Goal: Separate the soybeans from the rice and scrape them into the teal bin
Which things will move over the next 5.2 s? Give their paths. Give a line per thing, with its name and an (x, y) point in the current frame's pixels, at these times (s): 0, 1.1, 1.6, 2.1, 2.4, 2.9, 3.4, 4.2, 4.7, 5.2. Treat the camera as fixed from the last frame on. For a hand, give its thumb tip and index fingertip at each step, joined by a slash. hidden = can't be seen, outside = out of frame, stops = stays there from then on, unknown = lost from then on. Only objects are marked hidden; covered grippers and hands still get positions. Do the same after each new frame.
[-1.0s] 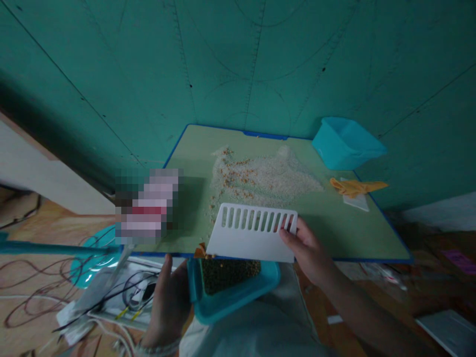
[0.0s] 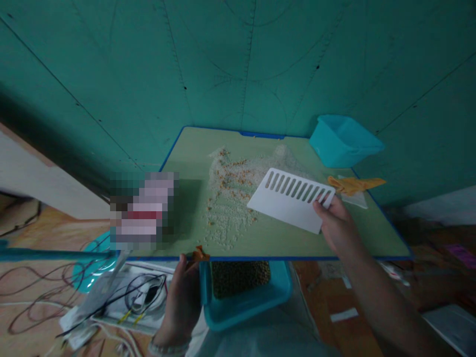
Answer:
white slotted plastic scraper: (292, 200) (287, 221) (285, 232) (285, 222) (262, 197) (231, 191) (233, 211) (244, 226) (248, 232) (257, 218)
teal bin containing beans: (245, 289) (246, 289) (247, 289) (247, 289) (238, 291) (214, 289) (218, 290) (226, 288) (232, 290) (235, 291)
pile of mixed rice and soybeans: (242, 184) (245, 185) (246, 184) (244, 185) (244, 185) (223, 162) (234, 179) (238, 184) stops
left hand: (192, 255)/(214, 251) (191, 254)/(211, 258) (190, 256)/(208, 251) (191, 254)/(212, 256) (186, 257)/(206, 252) (162, 265)/(183, 251) (167, 266)/(186, 250) (174, 263)/(194, 247) (178, 260)/(199, 249) (182, 260)/(202, 252)
right hand: (312, 200)/(314, 192) (311, 217)/(308, 210) (310, 228)/(305, 219) (310, 220)/(307, 210) (283, 195)/(284, 185) (249, 183)/(250, 177) (252, 201)/(251, 193) (266, 217)/(264, 210) (271, 222)/(268, 214) (281, 211)/(279, 201)

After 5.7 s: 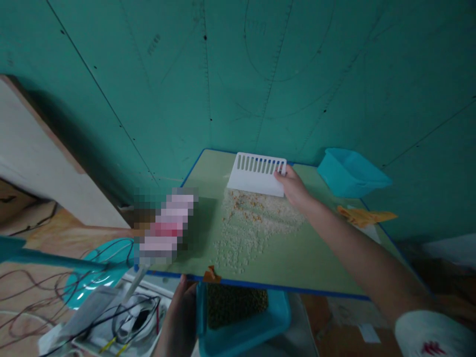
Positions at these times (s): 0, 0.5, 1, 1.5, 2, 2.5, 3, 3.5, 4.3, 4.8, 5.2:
white slotted plastic scraper: (258, 175) (252, 188) (254, 212) (265, 211) (266, 222) (264, 238) (269, 237) (268, 245) (288, 237) (286, 236) (282, 242)
teal bin containing beans: (242, 315) (243, 316) (244, 318) (247, 320) (248, 321) (249, 319) stops
pile of mixed rice and soybeans: (254, 208) (253, 217) (249, 237) (248, 237) (245, 246) (256, 206) (258, 205) (258, 207) stops
right hand: (273, 173)/(276, 168) (266, 186)/(268, 183) (273, 202)/(272, 197) (285, 208)/(284, 203) (286, 220)/(285, 215) (287, 232)/(285, 225) (291, 234)/(289, 227) (292, 240)/(289, 231) (311, 237)/(309, 227) (308, 237)/(307, 227) (306, 241)/(302, 231)

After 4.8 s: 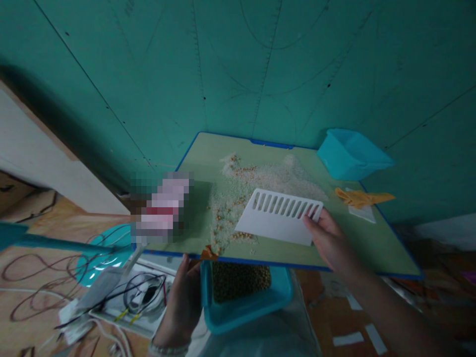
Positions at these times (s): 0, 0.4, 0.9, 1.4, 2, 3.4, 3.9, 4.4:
white slotted plastic scraper: (280, 216) (276, 222) (274, 229) (282, 231) (299, 196) (276, 218) (276, 219) (274, 224)
right hand: (303, 217)/(302, 208) (300, 221)/(297, 212) (299, 226)/(295, 218) (306, 230)/(303, 223) (315, 198)/(319, 192) (298, 219)/(297, 209) (298, 218)/(298, 209) (297, 223)/(295, 214)

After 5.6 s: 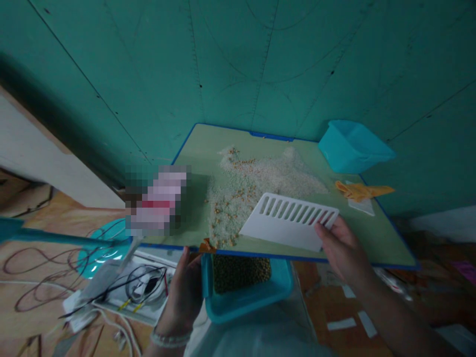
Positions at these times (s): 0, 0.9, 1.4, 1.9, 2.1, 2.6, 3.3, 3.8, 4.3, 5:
white slotted plastic scraper: (291, 221) (279, 226) (275, 229) (261, 224) (260, 231) (254, 205) (247, 216) (253, 219) (257, 227) (256, 222)
teal bin containing beans: (246, 284) (246, 283) (242, 283) (233, 282) (232, 282) (227, 281) (224, 280) (224, 281) stops
pile of mixed rice and soybeans: (251, 185) (251, 185) (250, 186) (249, 185) (249, 187) (248, 174) (245, 182) stops
left hand: (196, 246)/(220, 243) (196, 247)/(220, 247) (190, 247)/(213, 241) (180, 253)/(202, 240) (178, 252)/(200, 240) (178, 248)/(192, 250) (173, 251)/(191, 252) (173, 252)/(188, 257) (178, 245)/(200, 243) (176, 249)/(199, 244)
right hand: (314, 222)/(311, 213) (304, 226)/(301, 215) (300, 227)/(296, 217) (285, 223)/(283, 213) (284, 228)/(282, 217) (276, 205)/(277, 195) (269, 211)/(268, 204) (276, 215)/(274, 207) (281, 221)/(278, 213) (279, 220)/(279, 210)

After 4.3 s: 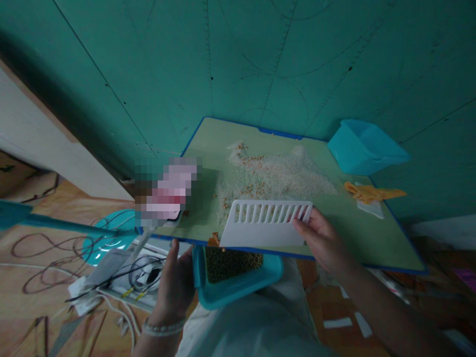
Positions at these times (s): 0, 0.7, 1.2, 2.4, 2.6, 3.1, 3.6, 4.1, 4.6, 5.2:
white slotted plastic scraper: (267, 223) (266, 219) (252, 198) (293, 202) (293, 206) (296, 206) (296, 207) (295, 210) (290, 214) (288, 223)
teal bin containing beans: (237, 275) (237, 274) (238, 275) (251, 278) stops
pile of mixed rice and soybeans: (258, 181) (258, 180) (261, 169) (256, 178) (256, 179) stops
left hand: (188, 237)/(209, 236) (186, 241)/(209, 237) (185, 242)/(209, 234) (200, 239)/(223, 235) (199, 238)/(222, 234) (199, 240)/(223, 236) (198, 240)/(223, 235) (198, 242)/(223, 239) (198, 242)/(223, 240) (198, 242)/(225, 236)
right hand: (293, 218)/(289, 211) (290, 218)/(289, 208) (275, 200)/(277, 197) (315, 205)/(315, 194) (315, 207)/(316, 196) (319, 207)/(319, 199) (319, 209)/(320, 202) (319, 211)/(319, 205) (315, 213)/(313, 203) (313, 224)/(311, 212)

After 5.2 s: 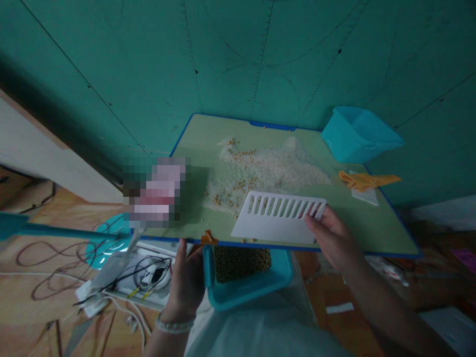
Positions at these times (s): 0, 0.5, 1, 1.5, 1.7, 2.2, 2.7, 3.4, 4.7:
white slotted plastic scraper: (280, 217) (287, 207) (281, 206) (271, 213) (267, 222) (311, 192) (308, 199) (306, 217) (304, 227)
teal bin containing beans: (247, 275) (247, 275) (244, 274) (238, 272) (239, 272) (244, 274) (252, 273) (261, 275) (260, 274)
left hand: (191, 241)/(217, 234) (191, 241)/(218, 235) (191, 241)/(215, 234) (183, 241)/(207, 230) (182, 241)/(208, 234) (188, 241)/(214, 233) (196, 239)/(217, 233) (206, 236)/(229, 232) (204, 238)/(227, 230)
right hand: (304, 216)/(303, 205) (310, 210)/(309, 203) (303, 205)/(303, 193) (296, 213)/(295, 203) (292, 219)/(290, 210) (333, 195)/(338, 182) (330, 201)/(331, 194) (333, 217)/(328, 210) (332, 224)/(326, 217)

